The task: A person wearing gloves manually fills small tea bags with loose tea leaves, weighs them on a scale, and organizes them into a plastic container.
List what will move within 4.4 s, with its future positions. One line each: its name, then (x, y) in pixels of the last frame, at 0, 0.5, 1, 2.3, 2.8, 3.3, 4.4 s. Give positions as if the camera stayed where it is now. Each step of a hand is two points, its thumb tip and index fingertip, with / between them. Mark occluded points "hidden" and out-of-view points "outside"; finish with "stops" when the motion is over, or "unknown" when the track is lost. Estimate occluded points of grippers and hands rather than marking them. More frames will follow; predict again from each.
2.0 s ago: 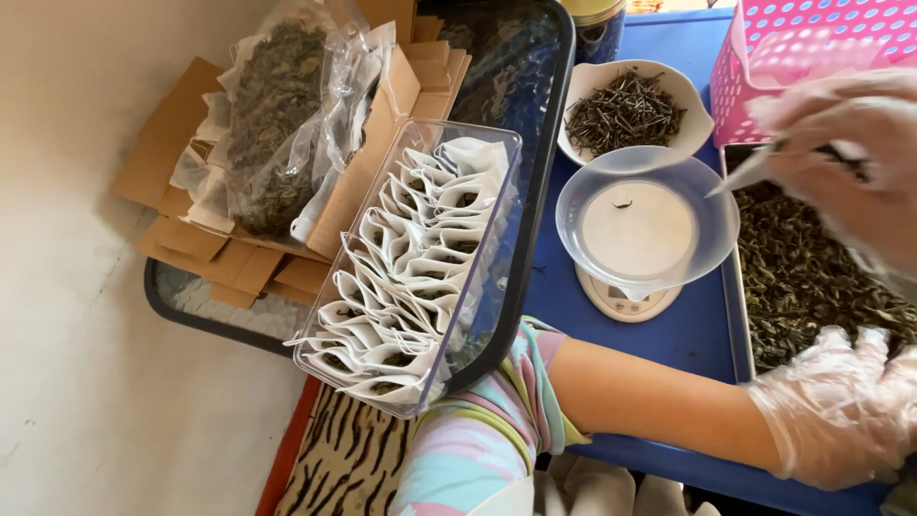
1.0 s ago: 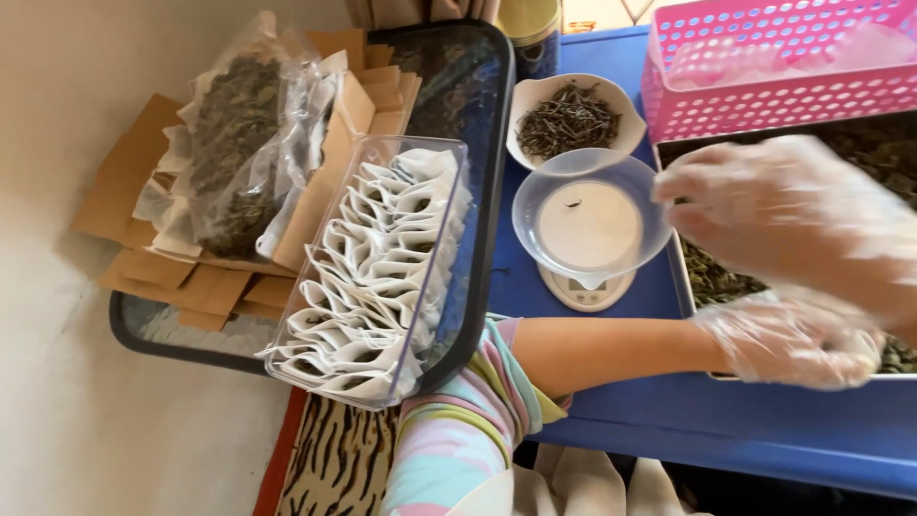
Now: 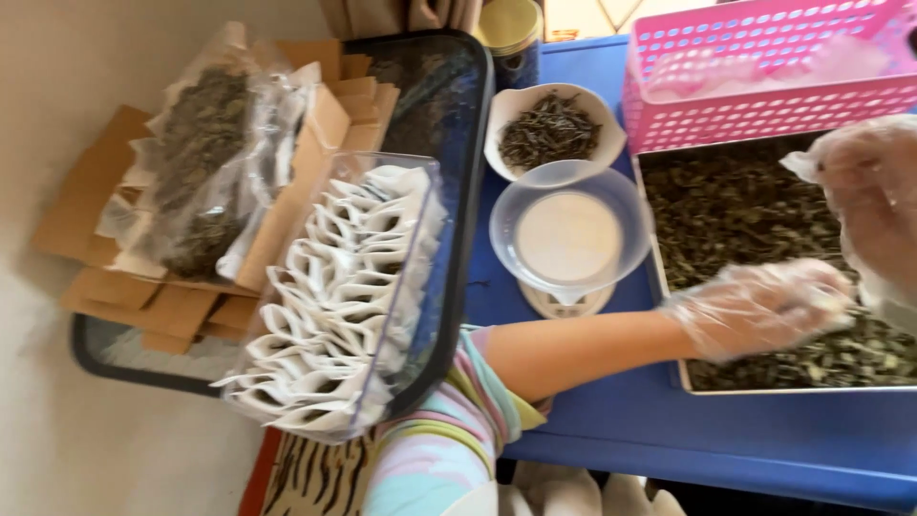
white tea bag with leaves: (831, 298) (760, 246) (766, 244) (724, 207) (721, 208) (746, 217) (760, 245)
left hand: (834, 313)/(847, 302) (791, 266)/(785, 233) (795, 270)/(792, 237) (751, 222)/(758, 215) (745, 224)/(751, 215) (770, 242)/(778, 234) (778, 260)/(793, 253)
right hand: (821, 162)/(824, 168) (821, 219)/(821, 219) (828, 239)/(803, 227) (760, 270)/(749, 243) (778, 238)/(774, 231) (848, 197)/(838, 196) (848, 241)/(792, 226)

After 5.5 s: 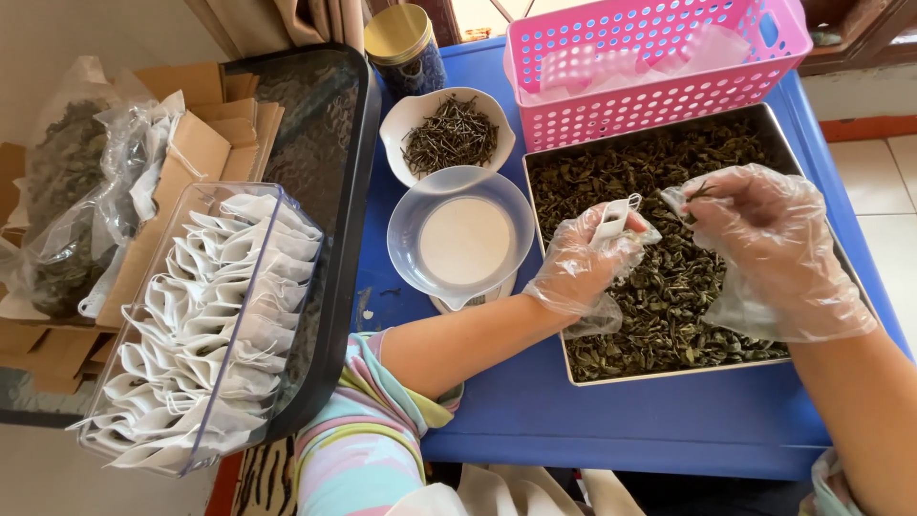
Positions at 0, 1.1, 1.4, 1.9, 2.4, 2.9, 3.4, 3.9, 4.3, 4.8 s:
white tea bag with leaves: (612, 224) (643, 250) (641, 245) (640, 246) (637, 245) (631, 247) stops
pinch of dried tea leaves: (693, 198) (670, 220) (678, 200) (680, 195) (642, 230) hidden hidden hidden hidden hidden
left hand: (644, 238)/(643, 234) (661, 268)/(671, 267) (659, 263)/(670, 263) (660, 265)/(669, 265) (655, 267)/(667, 260) (656, 269)/(657, 253) (653, 263)/(668, 226) (641, 228)/(646, 209) (653, 248)/(658, 210) (656, 257)/(664, 220)
right hand: (694, 208)/(691, 196) (678, 229)/(672, 221) (687, 206)/(682, 212) (693, 199)/(691, 194) (669, 232)/(655, 219) (655, 244)/(639, 242) (657, 252)/(625, 253) (653, 251)/(628, 243) (644, 245)/(641, 245) (642, 254)/(633, 248)

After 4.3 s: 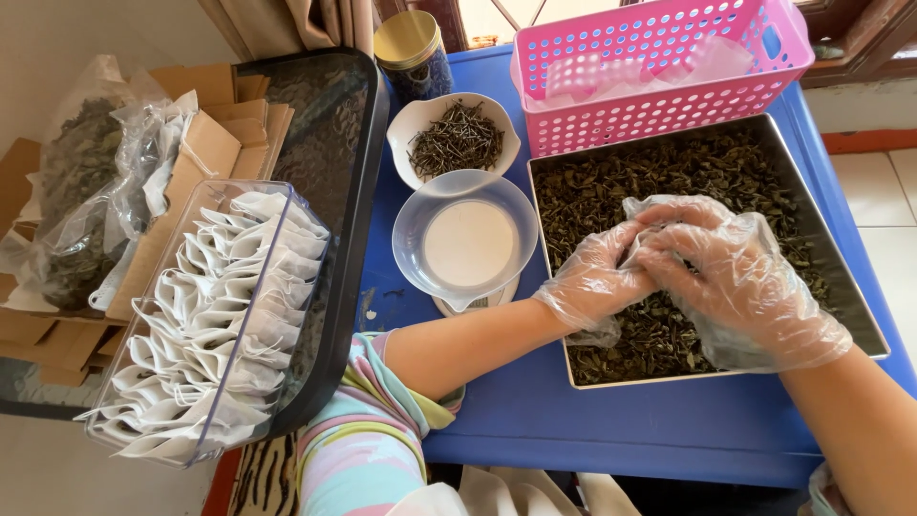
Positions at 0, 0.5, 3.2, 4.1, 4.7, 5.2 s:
white tea bag with leaves: (632, 254) (629, 252) (474, 256) stops
left hand: (656, 256)/(661, 218) (658, 264)/(666, 228) (696, 386)/(705, 360) (690, 415)/(723, 366) (710, 406)/(704, 395) (694, 420)/(723, 379)
right hand: (647, 252)/(643, 252) (644, 261)/(635, 255) (644, 263)/(671, 267) (720, 132)/(698, 118) (566, 89)/(580, 78) unknown

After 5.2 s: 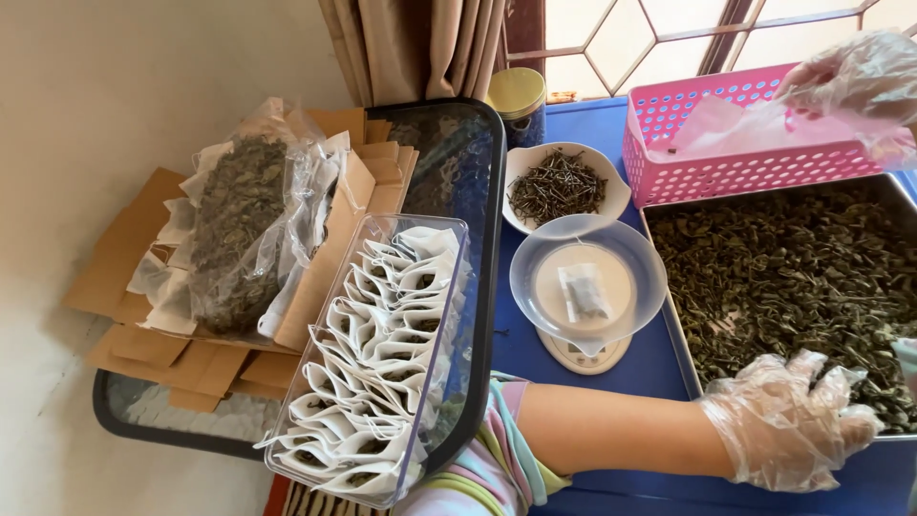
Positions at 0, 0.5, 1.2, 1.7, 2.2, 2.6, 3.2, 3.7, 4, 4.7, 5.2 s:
empty white tea bag: hidden (824, 78) (784, 254) (790, 247) (787, 256) (788, 258) (779, 258) (771, 257) stops
left hand: (838, 470)/(862, 427) (833, 473)/(856, 413) (844, 320)/(818, 290) (794, 290)/(773, 294) (785, 290)/(782, 281) (793, 292)/(783, 285) (785, 296)/(778, 284) (771, 289)/(769, 276) (770, 288)/(767, 272) (761, 286)/(761, 269) (762, 289)/(766, 268)

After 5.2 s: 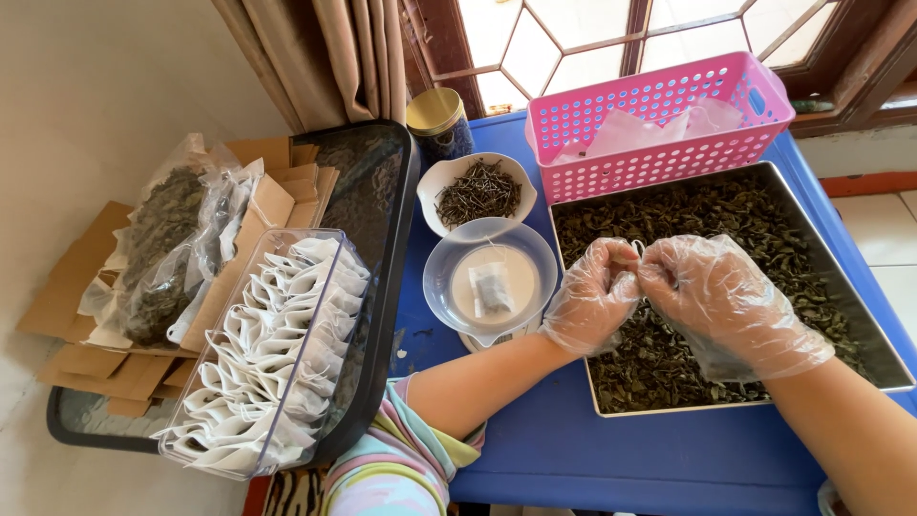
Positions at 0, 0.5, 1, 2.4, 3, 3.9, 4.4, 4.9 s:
right hand: (647, 273)/(649, 271) (652, 276)/(652, 275) (653, 279)/(653, 273) (656, 280)/(657, 277) (656, 281)/(656, 276) (659, 255)/(655, 260) (650, 266)/(651, 270) (643, 279)/(642, 265)

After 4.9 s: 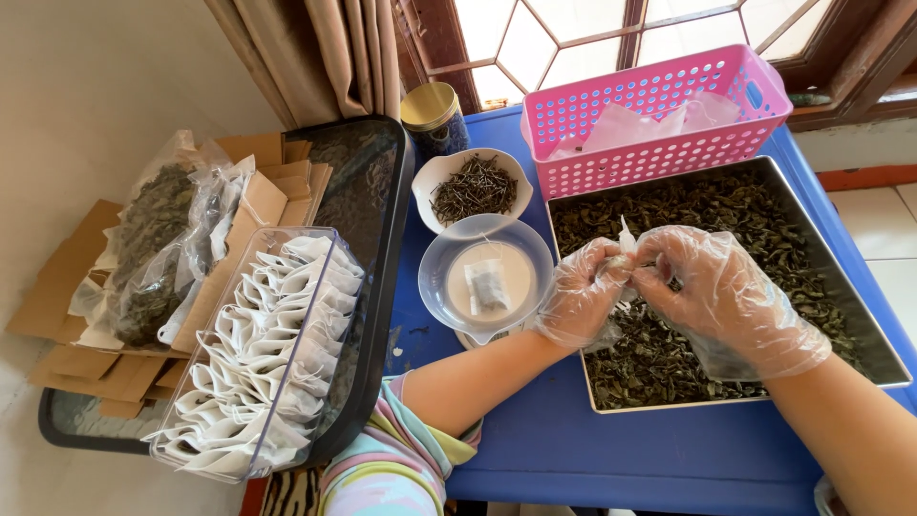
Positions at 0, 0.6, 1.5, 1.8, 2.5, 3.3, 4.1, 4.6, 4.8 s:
empty white tea bag: (628, 241) (635, 252) (634, 258) (634, 254) (632, 253) (635, 265) stops
left hand: (630, 259)/(632, 267) (635, 265)/(641, 276) (639, 270)/(643, 286) (639, 270)/(641, 286) (635, 273)/(606, 297) (629, 279)/(606, 299) stops
right hand: (638, 275)/(638, 261) (648, 280)/(638, 264) (645, 286)/(642, 274) (650, 283)/(644, 277) (649, 284)/(641, 277) (656, 266)/(653, 260) (647, 274)/(645, 270) stops

